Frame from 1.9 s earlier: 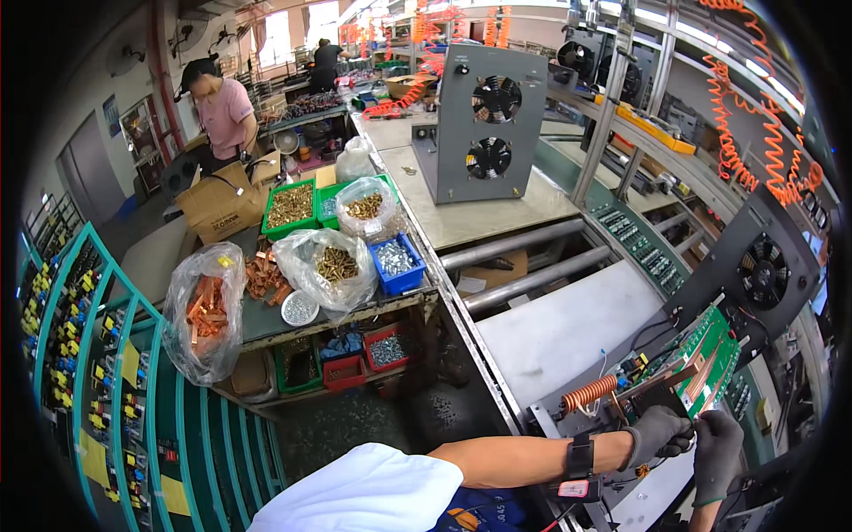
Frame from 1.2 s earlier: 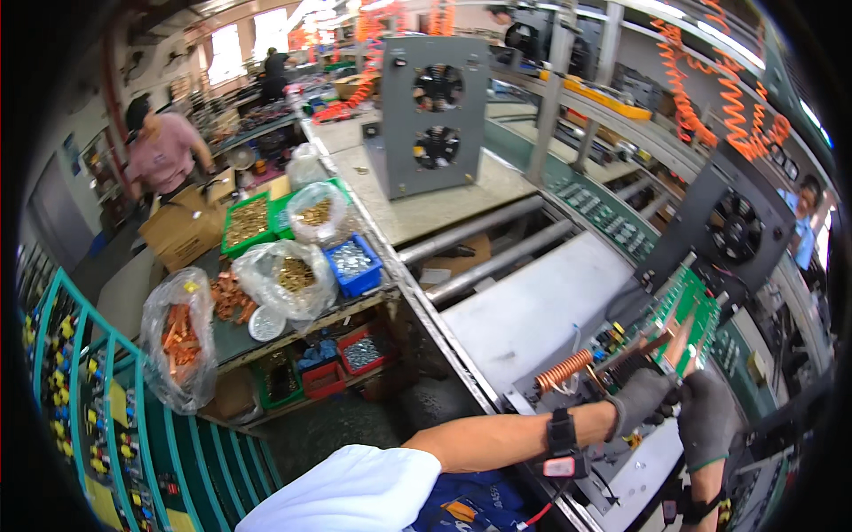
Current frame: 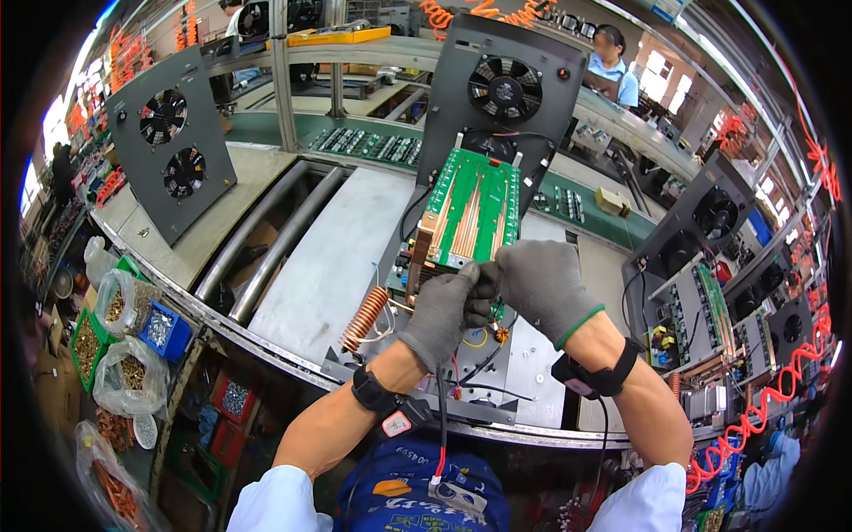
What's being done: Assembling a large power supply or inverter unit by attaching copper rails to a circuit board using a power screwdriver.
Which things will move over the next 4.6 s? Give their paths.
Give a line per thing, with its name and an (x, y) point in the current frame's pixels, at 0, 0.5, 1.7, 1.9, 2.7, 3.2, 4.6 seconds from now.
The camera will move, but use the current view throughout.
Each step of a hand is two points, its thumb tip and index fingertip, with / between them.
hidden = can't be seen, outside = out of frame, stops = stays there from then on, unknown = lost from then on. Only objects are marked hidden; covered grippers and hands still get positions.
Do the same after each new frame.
pneumatic screwdriver with long bit: hidden hidden hidden hidden (658, 462) (658, 462) (764, 396)
left hand: (475, 261)/(490, 282) (469, 259)/(484, 272) (457, 267)/(473, 260) (457, 270)/(469, 263) (440, 255)/(453, 262) (485, 285)/(470, 288) (503, 286)/(491, 291)
right hand: (504, 270)/(512, 273) (489, 270)/(499, 266) (483, 284)/(490, 271) (481, 285)/(489, 271) (509, 293)/(518, 301) (653, 453)/(651, 457) (747, 402)/(757, 398)

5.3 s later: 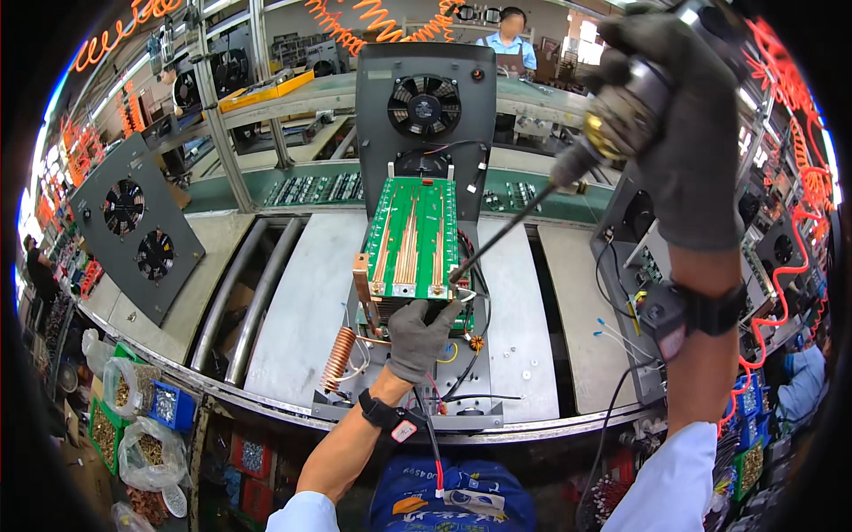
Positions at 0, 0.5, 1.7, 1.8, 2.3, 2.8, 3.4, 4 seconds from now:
pneumatic screwdriver with long bit: (626, 117) (496, 106) (424, 95) stops
right hand: (644, 20)/(616, 17) (466, 16)/(463, 21) (423, 49)/(430, 50) (420, 47)/(427, 46) (419, 49)/(422, 46) (436, 55)/(438, 52) (440, 61)/(442, 60) (449, 63)/(448, 62)

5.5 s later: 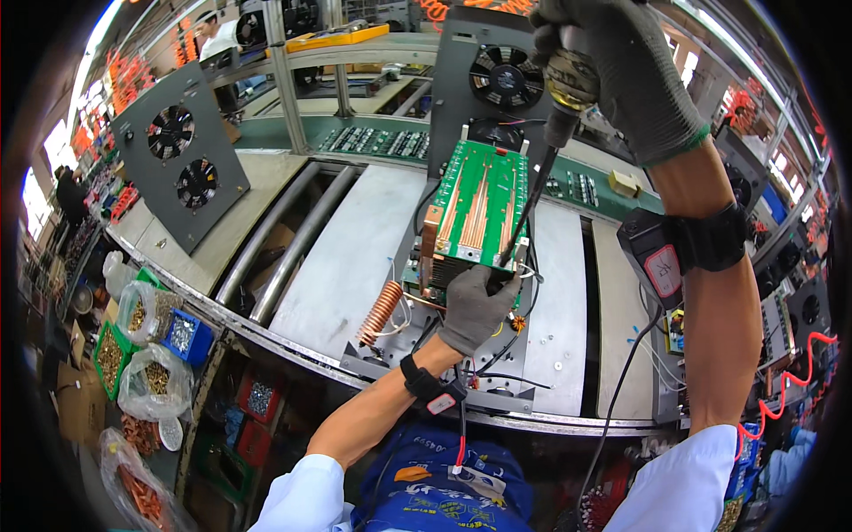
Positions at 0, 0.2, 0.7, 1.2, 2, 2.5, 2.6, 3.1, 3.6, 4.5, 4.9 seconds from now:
pneumatic screwdriver with long bit: (572, 80) (574, 75) (626, 94) (555, 171) (567, 202) (553, 211) (544, 209) (516, 197) (499, 198) (503, 181) (498, 179)
left hand: (518, 279)/(503, 280) (519, 276)/(504, 279) (435, 309)/(435, 301) (459, 305)/(465, 304) (463, 310)/(470, 312) (464, 311)/(469, 311) (463, 311)/(469, 311) (461, 309)/(467, 309) (459, 310)/(468, 310) (457, 308)/(462, 309) (436, 311)/(443, 315)
right hand: (549, 4)/(544, 18) (552, 4)/(542, 19) (623, 4)/(603, 3) (522, 149)/(516, 123) (558, 182)/(554, 148) (548, 173)/(547, 147) (541, 168)/(536, 147) (508, 186)/(500, 171) (482, 149)/(481, 131) (470, 154)/(472, 150) (459, 152)/(465, 150)

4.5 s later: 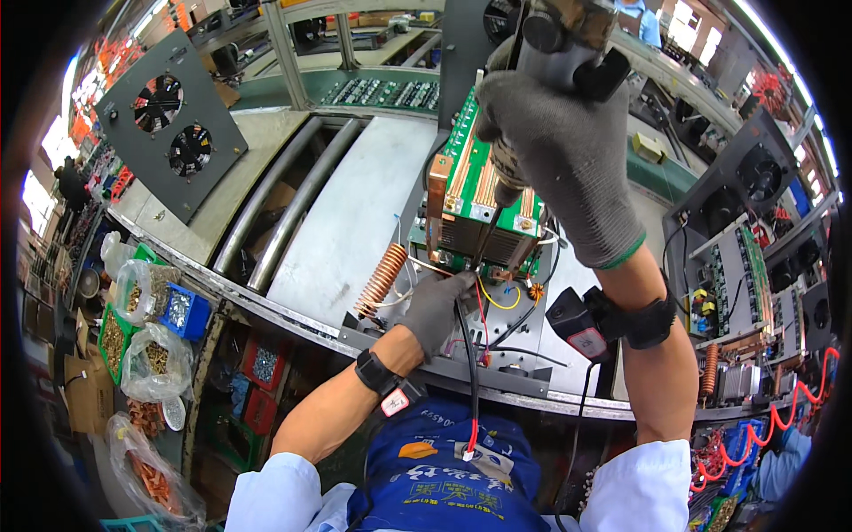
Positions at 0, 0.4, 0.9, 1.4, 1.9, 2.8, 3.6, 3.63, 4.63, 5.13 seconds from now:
pneumatic screwdriver with long bit: (530, 126) (524, 124) (529, 128) (541, 139) (537, 138) (465, 142) (462, 169) (463, 169) (476, 110) hidden
left hand: (469, 273)/(475, 274) (446, 276)/(453, 281) (427, 264)/(435, 266) (426, 247)/(440, 261) (425, 243)/(441, 260) (425, 245)/(440, 262) (423, 249)/(438, 259) (423, 249)/(438, 259) (428, 251)/(442, 260) (436, 238)/(424, 188)
right hand: (487, 90)/(489, 87) (472, 87)/(480, 86) (478, 91)/(481, 79) (498, 94)/(501, 74) (503, 96)/(499, 72) (433, 80)/(444, 59) (474, 132)/(474, 125) (475, 131)/(475, 123) (428, 80)/(432, 69) unknown

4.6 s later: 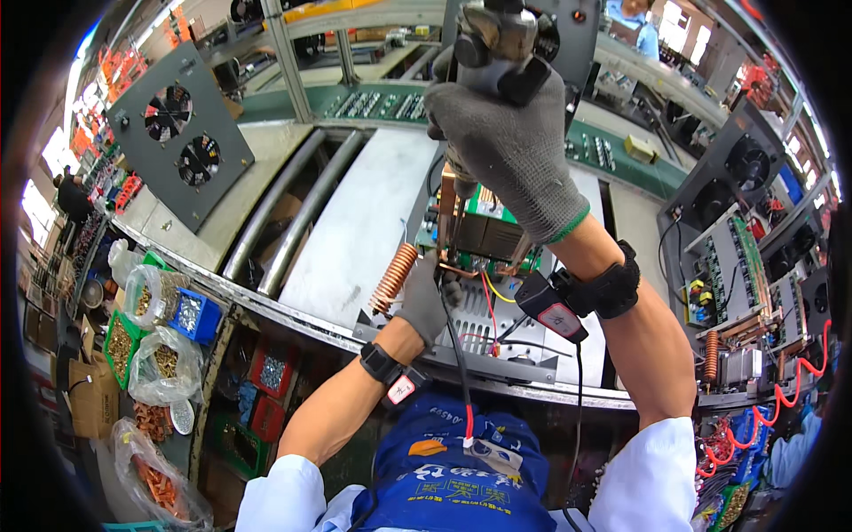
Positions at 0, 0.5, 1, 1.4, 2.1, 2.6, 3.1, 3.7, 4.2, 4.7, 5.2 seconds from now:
pneumatic screwdriver with long bit: (479, 113) outside outside outside outside outside outside (463, 4) outside outside outside
left hand: (434, 252)/(448, 260) (444, 234)/(431, 189) (449, 218)/(454, 201) (447, 225)/(454, 193) (444, 226)/(449, 197) (470, 274)/(461, 256) (566, 300)/(563, 301) (577, 328)/(582, 328) (577, 334)/(581, 335) (569, 326)/(572, 326) (566, 316)/(571, 308)

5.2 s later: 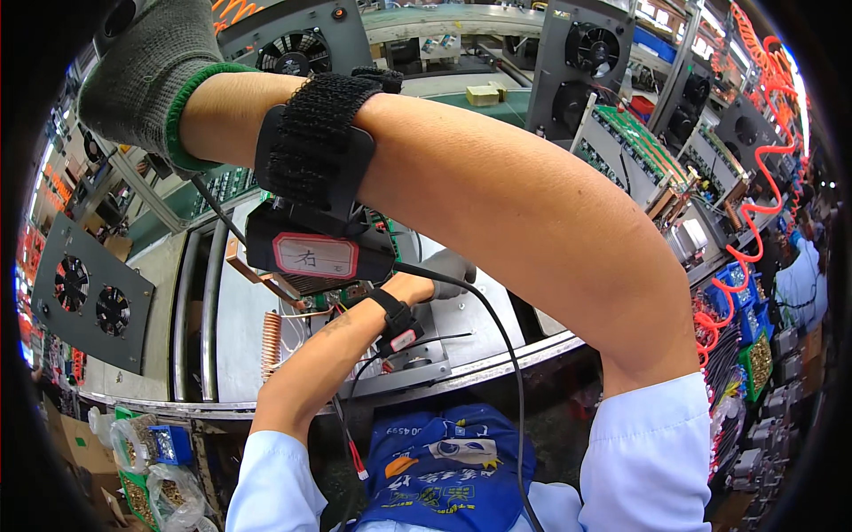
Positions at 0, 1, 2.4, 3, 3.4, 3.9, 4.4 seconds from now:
pneumatic screwdriver with long bit: (153, 120) (158, 131) (165, 125) (171, 111) (176, 110) (171, 113) (169, 113)
left hand: (466, 291)/(469, 281) (462, 295)/(463, 294) (472, 300)/(474, 297) (457, 291)/(461, 286) (296, 283)/(297, 278) (291, 276)/(292, 268) (292, 279)/(292, 264)
right hand: (105, 72)/(104, 73) (93, 81)/(95, 79) (96, 79)/(105, 72) (132, 98)/(127, 90) (143, 73)/(146, 79) (140, 81)/(140, 89) (137, 89)/(136, 97)

